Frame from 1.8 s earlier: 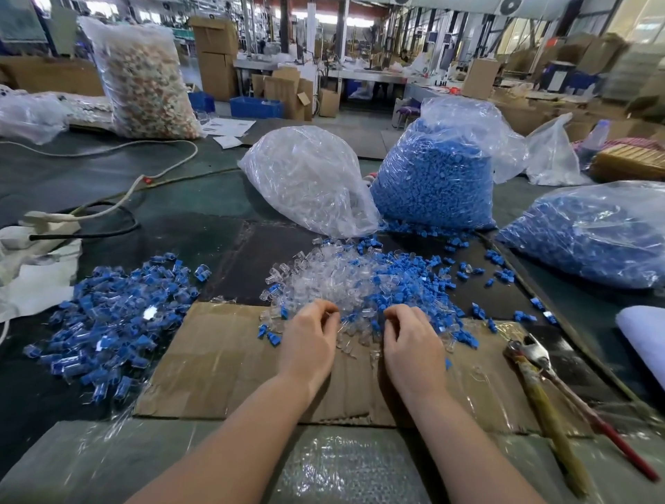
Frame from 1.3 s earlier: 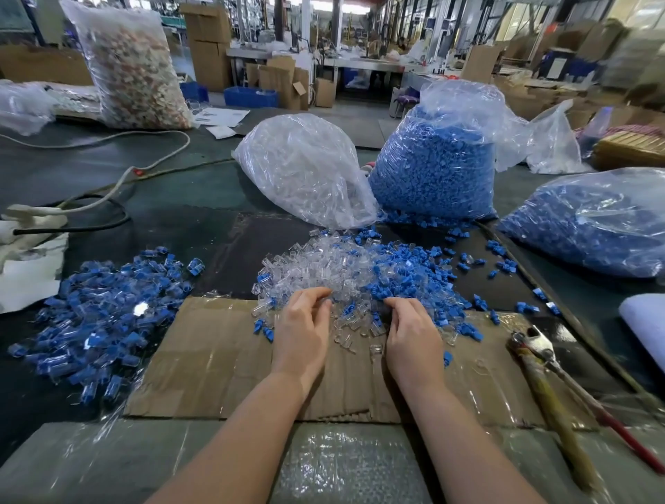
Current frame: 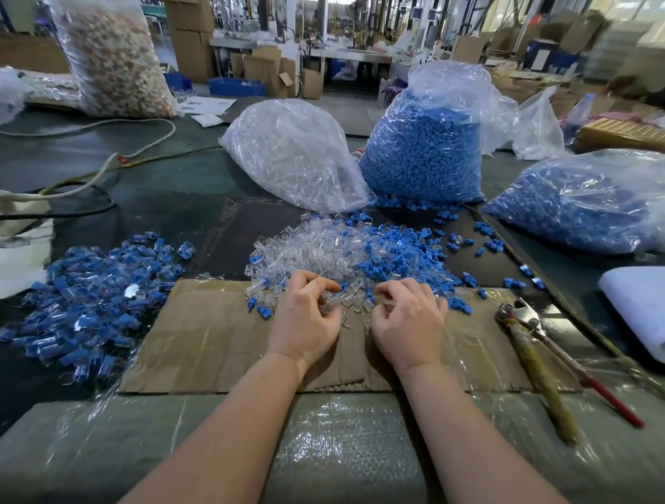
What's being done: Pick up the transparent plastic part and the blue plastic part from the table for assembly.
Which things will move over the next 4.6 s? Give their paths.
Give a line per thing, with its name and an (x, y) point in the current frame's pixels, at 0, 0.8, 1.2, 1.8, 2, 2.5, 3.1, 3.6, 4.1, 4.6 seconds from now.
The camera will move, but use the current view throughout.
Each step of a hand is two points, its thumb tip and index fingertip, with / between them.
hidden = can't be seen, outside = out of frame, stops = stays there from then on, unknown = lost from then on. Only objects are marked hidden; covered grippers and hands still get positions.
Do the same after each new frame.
blue plastic part: hidden hidden hidden (362, 287) (350, 291) (346, 294) stops
left hand: (341, 302)/(341, 287) (341, 294)/(351, 275) (337, 293)/(347, 289) (333, 289)/(343, 280) (336, 292)/(340, 283) (342, 299)/(348, 294) stops
right hand: (379, 301)/(376, 290) (382, 298)/(375, 288) (432, 309)/(441, 303) (367, 288)/(360, 280) (354, 292)/(353, 286) (346, 299)/(348, 301) (342, 303)/(342, 294) (341, 304)/(344, 297) (360, 281)/(365, 278) (429, 279)/(454, 275)

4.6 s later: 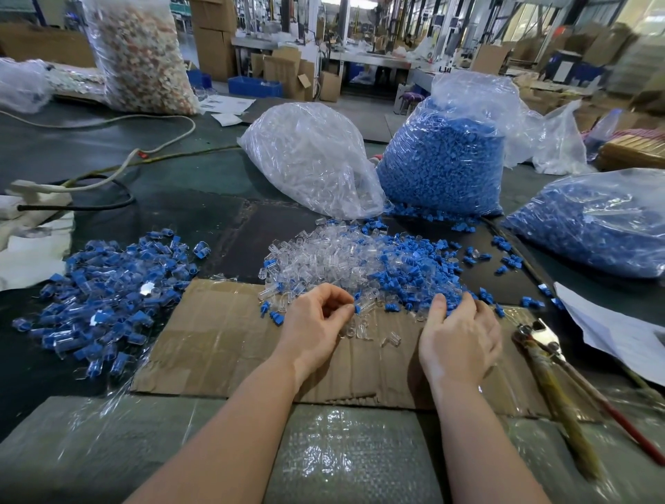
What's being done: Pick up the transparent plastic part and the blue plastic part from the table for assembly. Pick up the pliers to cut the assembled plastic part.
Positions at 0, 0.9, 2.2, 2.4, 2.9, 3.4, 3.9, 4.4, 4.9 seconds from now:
pliers with red and yellow handles: (559, 377) (563, 378) (523, 367) (512, 359) (503, 346) (496, 339) (417, 307) (409, 302) (405, 309)
right hand: (444, 294)/(470, 291) (463, 296)/(492, 298) (441, 297)/(464, 295) (436, 303)/(459, 285) (475, 334)/(514, 308) (472, 327)/(488, 328) (390, 292)/(409, 291) (388, 289)/(417, 269) (398, 327)/(428, 294)

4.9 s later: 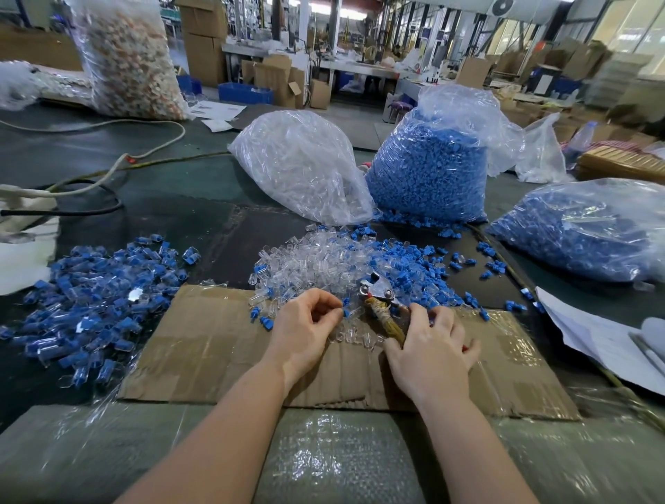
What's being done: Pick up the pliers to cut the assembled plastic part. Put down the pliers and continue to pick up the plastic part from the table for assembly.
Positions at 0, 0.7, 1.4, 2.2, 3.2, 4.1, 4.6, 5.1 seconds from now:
pliers with red and yellow handles: (393, 312) (369, 329) (368, 328) (366, 331) (384, 319) (423, 308) stops
transparent plastic part: (342, 309) (330, 295) (327, 294) (328, 298) (321, 296) (313, 293) (231, 304) (226, 308)
blue plastic part: (346, 312) (335, 295) (333, 294) (332, 298) (326, 296) (316, 296) (235, 306) (234, 310)
transparent plastic part: hidden hidden hidden hidden hidden (370, 340) (366, 338) (356, 317)
left hand: (341, 311)/(344, 307) (328, 296)/(329, 292) (326, 294)/(327, 290) (326, 300)/(329, 297) (319, 298)/(320, 294) (305, 287)/(315, 278) (227, 288)/(230, 285) (359, 324)/(364, 308)
right hand: (386, 330)/(415, 298) (375, 350)/(379, 353) (376, 348)/(374, 352) (369, 350)/(360, 354) (365, 351)/(360, 315) (388, 326)/(390, 318) (376, 331)/(363, 325) (359, 311)/(360, 310)

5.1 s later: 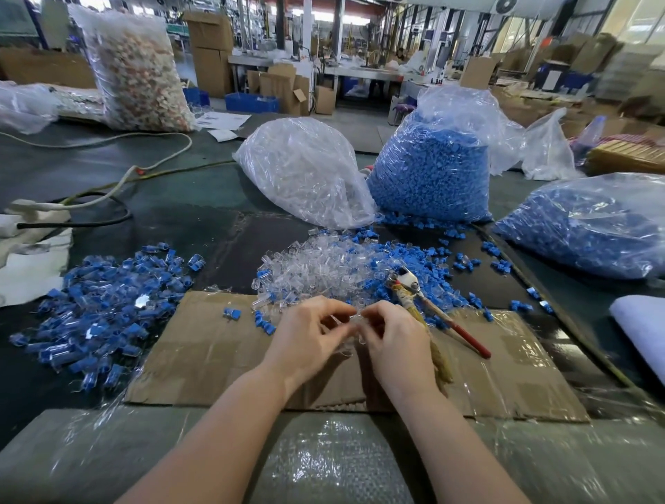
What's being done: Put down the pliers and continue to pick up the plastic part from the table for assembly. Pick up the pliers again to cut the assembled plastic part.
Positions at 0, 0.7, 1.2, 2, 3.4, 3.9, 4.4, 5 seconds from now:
pliers with red and yellow handles: (423, 309) (423, 309) (423, 309) (423, 309) (423, 309) (419, 303) (395, 301) (365, 324)
transparent plastic part: (354, 319) (332, 307) (334, 313) (336, 317) (341, 319) (335, 311) (331, 305) (321, 295)
blue plastic part: hidden hidden hidden (348, 319) (346, 322) (339, 314) (336, 306) (325, 293)
left hand: (357, 326)/(361, 310) (327, 306)/(336, 307) (334, 314)/(337, 309) (337, 315)/(339, 309) (342, 319)/(347, 313) (336, 314)/(338, 308) (332, 307)/(333, 300) (321, 295)/(322, 292)
right hand: (357, 313)/(358, 312) (387, 309)/(379, 311) (375, 318)/(369, 315) (352, 317)/(354, 320) (346, 328)/(342, 313) (412, 316)/(451, 293) (387, 307)/(414, 314) (373, 352)/(377, 349)

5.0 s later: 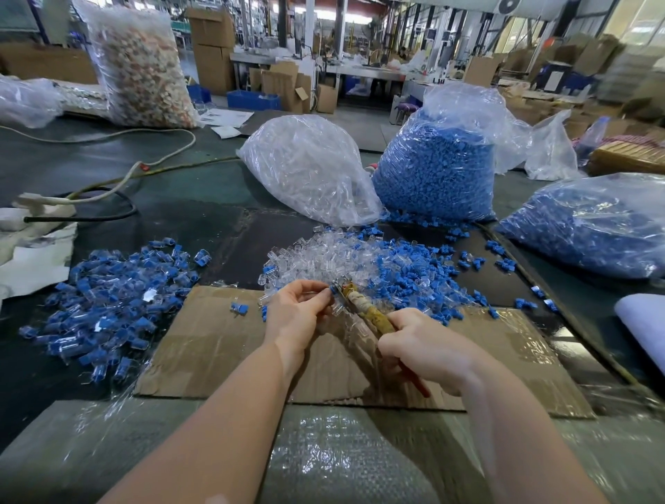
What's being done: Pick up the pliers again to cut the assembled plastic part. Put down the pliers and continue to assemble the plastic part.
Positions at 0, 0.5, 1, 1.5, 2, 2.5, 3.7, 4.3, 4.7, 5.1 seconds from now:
pliers with red and yellow handles: (374, 320) (371, 317) (376, 318) (376, 321) (371, 326) (400, 305) (423, 311) (438, 318) stops
transparent plastic part: (329, 292) (328, 290) (331, 293) (332, 295) (332, 296) (328, 296) (254, 299) stops
blue plastic part: (334, 290) (332, 288) (335, 292) (336, 295) (335, 296) (334, 297) (254, 305) stops
left hand: (329, 292)/(329, 288) (326, 289)/(326, 286) (330, 293)/(330, 289) (330, 296)/(331, 292) (329, 300)/(330, 293) (325, 296)/(331, 291) (389, 414)/(397, 393) (393, 370)/(394, 337) (358, 308)/(354, 306) (344, 315)/(340, 308)
right hand: (382, 348)/(386, 345) (380, 345)/(379, 340) (383, 349)/(382, 340) (378, 348)/(374, 343) (380, 341)/(369, 345) (382, 324)/(405, 290) (398, 312)/(426, 286) (413, 299)/(411, 283) (397, 303)/(390, 290) (414, 306)/(403, 302)

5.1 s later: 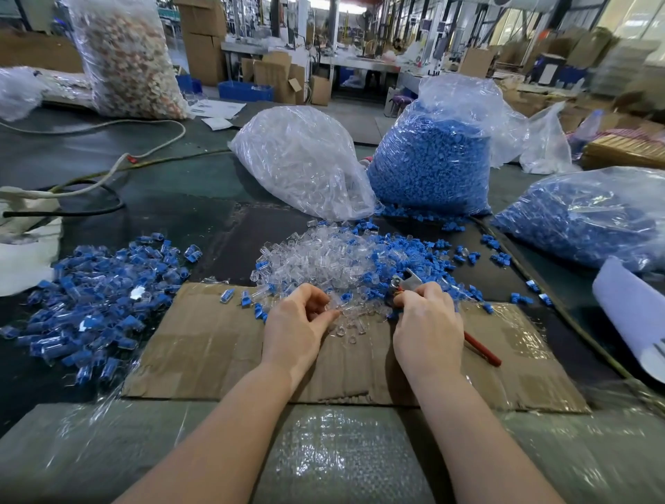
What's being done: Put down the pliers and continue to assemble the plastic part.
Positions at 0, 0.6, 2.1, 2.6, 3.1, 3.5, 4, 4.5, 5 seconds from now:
left hand: (338, 312)/(334, 305) (342, 320)/(333, 314) (340, 314)/(341, 312) (339, 308)/(345, 302) (338, 310)/(343, 306) (340, 315)/(345, 309) (337, 311)/(347, 307) (343, 316)/(346, 310) (337, 306)/(337, 303)
right hand: (409, 303)/(398, 298) (390, 291)/(379, 285) (390, 291)/(381, 291) (378, 300)/(365, 281) (361, 313)/(355, 311) (349, 318)/(357, 326) (344, 323)/(342, 306) (344, 322)/(344, 304) (408, 325)/(442, 306)

